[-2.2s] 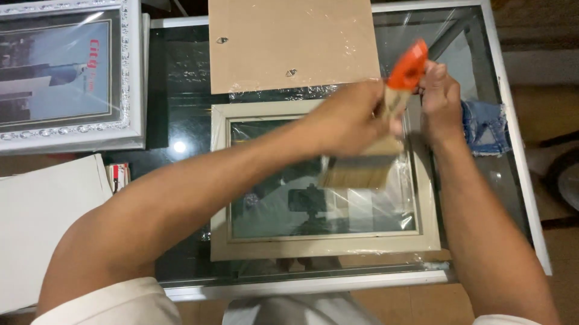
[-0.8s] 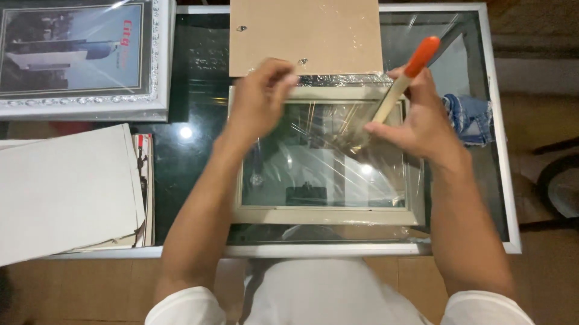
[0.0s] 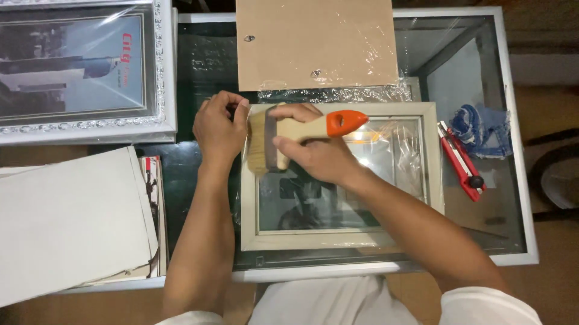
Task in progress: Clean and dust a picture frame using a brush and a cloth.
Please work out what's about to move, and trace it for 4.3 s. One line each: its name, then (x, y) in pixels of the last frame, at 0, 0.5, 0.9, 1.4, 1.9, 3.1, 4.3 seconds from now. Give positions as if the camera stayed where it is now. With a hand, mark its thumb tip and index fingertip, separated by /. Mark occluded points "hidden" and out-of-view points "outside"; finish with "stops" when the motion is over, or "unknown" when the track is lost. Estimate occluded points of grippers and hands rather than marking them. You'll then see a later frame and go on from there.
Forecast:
wide paintbrush with orange-tipped handle: (299, 132) (482, 136) (311, 166) (465, 146) (428, 173) (467, 211) (359, 154)
right hand: (275, 145)/(271, 116) (460, 138)/(463, 109) (299, 178)/(289, 145) (447, 146)/(453, 115) (416, 179)/(408, 146) (466, 232)/(435, 208) (376, 156)/(332, 142)

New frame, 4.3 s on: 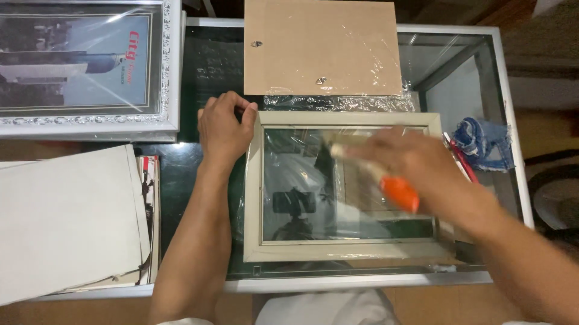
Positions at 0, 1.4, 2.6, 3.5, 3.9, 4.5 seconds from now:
wide paintbrush with orange-tipped handle: (364, 162) (278, 115) (488, 137) (413, 182) (478, 180) (422, 225)
left hand: (251, 108)/(246, 114) (233, 98)/(238, 97) (253, 107)/(249, 111) (264, 110)/(253, 115) stops
right hand: (380, 165)/(337, 149) (299, 118)/(267, 110) (481, 141)/(475, 125) (400, 184)/(394, 164) (470, 182)/(473, 165) (408, 227)/(401, 202)

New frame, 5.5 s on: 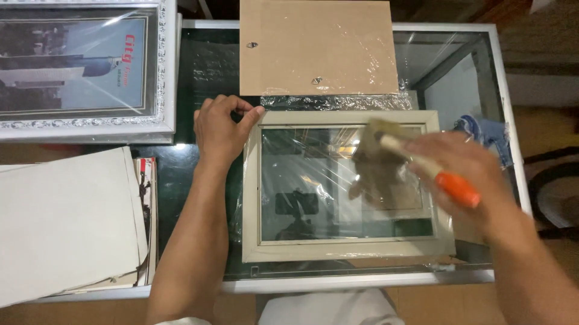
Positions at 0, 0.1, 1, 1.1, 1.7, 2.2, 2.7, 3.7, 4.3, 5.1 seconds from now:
wide paintbrush with orange-tipped handle: (412, 158) (393, 219) (346, 163) (339, 172) (312, 180) (304, 146) (321, 290) (384, 135) (441, 136) (469, 164)
left hand: (259, 111)/(249, 116) (259, 111)/(249, 116) (259, 110)/(249, 115) (259, 110)/(249, 115) (260, 111)/(250, 116) (237, 104)/(241, 98) (242, 105)/(242, 104) (249, 107)/(246, 112) stops
right hand: (411, 165)/(409, 149) (397, 233)/(368, 207) (344, 171)/(331, 155) (346, 173)/(324, 165) (315, 192)/(293, 177) (307, 154)/(287, 141) (332, 310)/(311, 296) (377, 142)/(373, 122) (432, 135)/(446, 118) (470, 170)/(461, 155)

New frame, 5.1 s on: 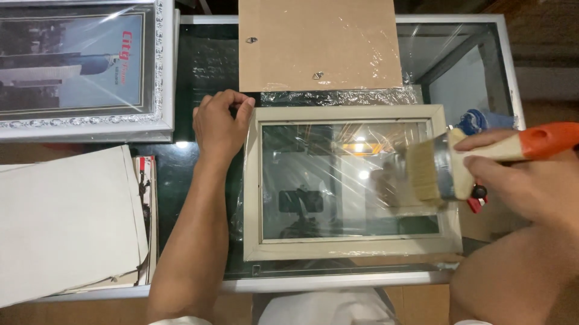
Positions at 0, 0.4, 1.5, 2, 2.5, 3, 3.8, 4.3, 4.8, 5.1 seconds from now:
wide paintbrush with orange-tipped handle: (475, 159) (393, 178) (424, 143) (413, 154) (364, 139) (434, 136) (458, 175) (454, 120) (388, 225) (440, 127)
right hand: (475, 165)/(466, 150) (389, 192)/(393, 165) (422, 154)/(435, 129) (412, 159)/(406, 144) (368, 153)/(378, 126) (440, 143)/(430, 125) (461, 170)/(453, 162) (441, 136)/(450, 117) (403, 242)/(387, 240) (445, 131)/(450, 114)

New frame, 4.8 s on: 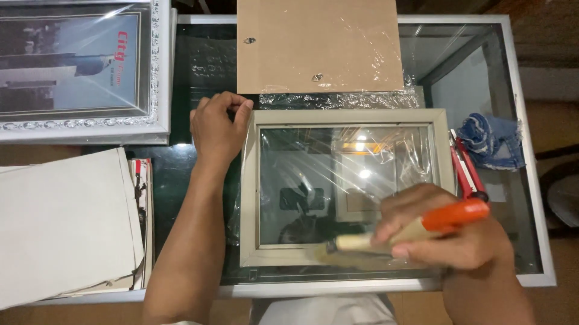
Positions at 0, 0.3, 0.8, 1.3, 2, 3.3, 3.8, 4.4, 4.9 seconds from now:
wide paintbrush with orange-tipped handle: (385, 237) (440, 135) (352, 252) (392, 129) (342, 176) (429, 206) (383, 159) (485, 155) (319, 184)
right hand: (400, 255)/(383, 254) (445, 139)/(450, 122) (357, 287)/(353, 280) (378, 153)/(379, 140) (368, 225)/(357, 195) (452, 224)/(442, 211) (418, 189)/(424, 168) (516, 165)/(517, 149) (335, 202)/(334, 181)

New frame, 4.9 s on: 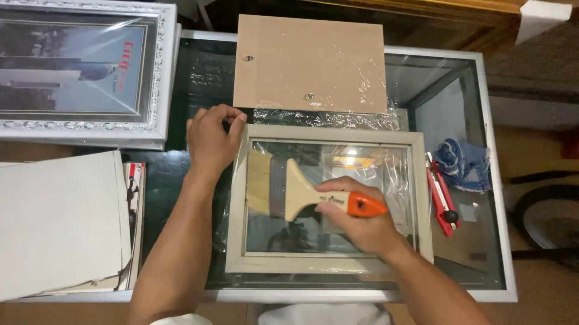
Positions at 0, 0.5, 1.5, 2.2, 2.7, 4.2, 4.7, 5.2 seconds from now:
wide paintbrush with orange-tipped handle: (306, 192) (469, 147) (449, 154) (293, 207) (311, 255) (472, 101) (458, 91) (458, 91)
blue denim cloth: (462, 165) (462, 165) (462, 165) (462, 165) (462, 165) (462, 165) (467, 165) (476, 181)
left hand: (244, 121)/(239, 121) (243, 119)/(238, 120) (238, 133)/(238, 121) (248, 132)/(240, 122) (247, 131)/(241, 123) (252, 128)/(245, 120) (249, 130)/(242, 121) (286, 141)/(283, 121)
right hand: (319, 210)/(320, 190) (507, 158)/(510, 152) (470, 133)/(474, 131) (318, 227)/(314, 219) (343, 290)/(329, 270) (540, 79)/(524, 81) (477, 164)/(481, 135) (493, 152)/(508, 135)

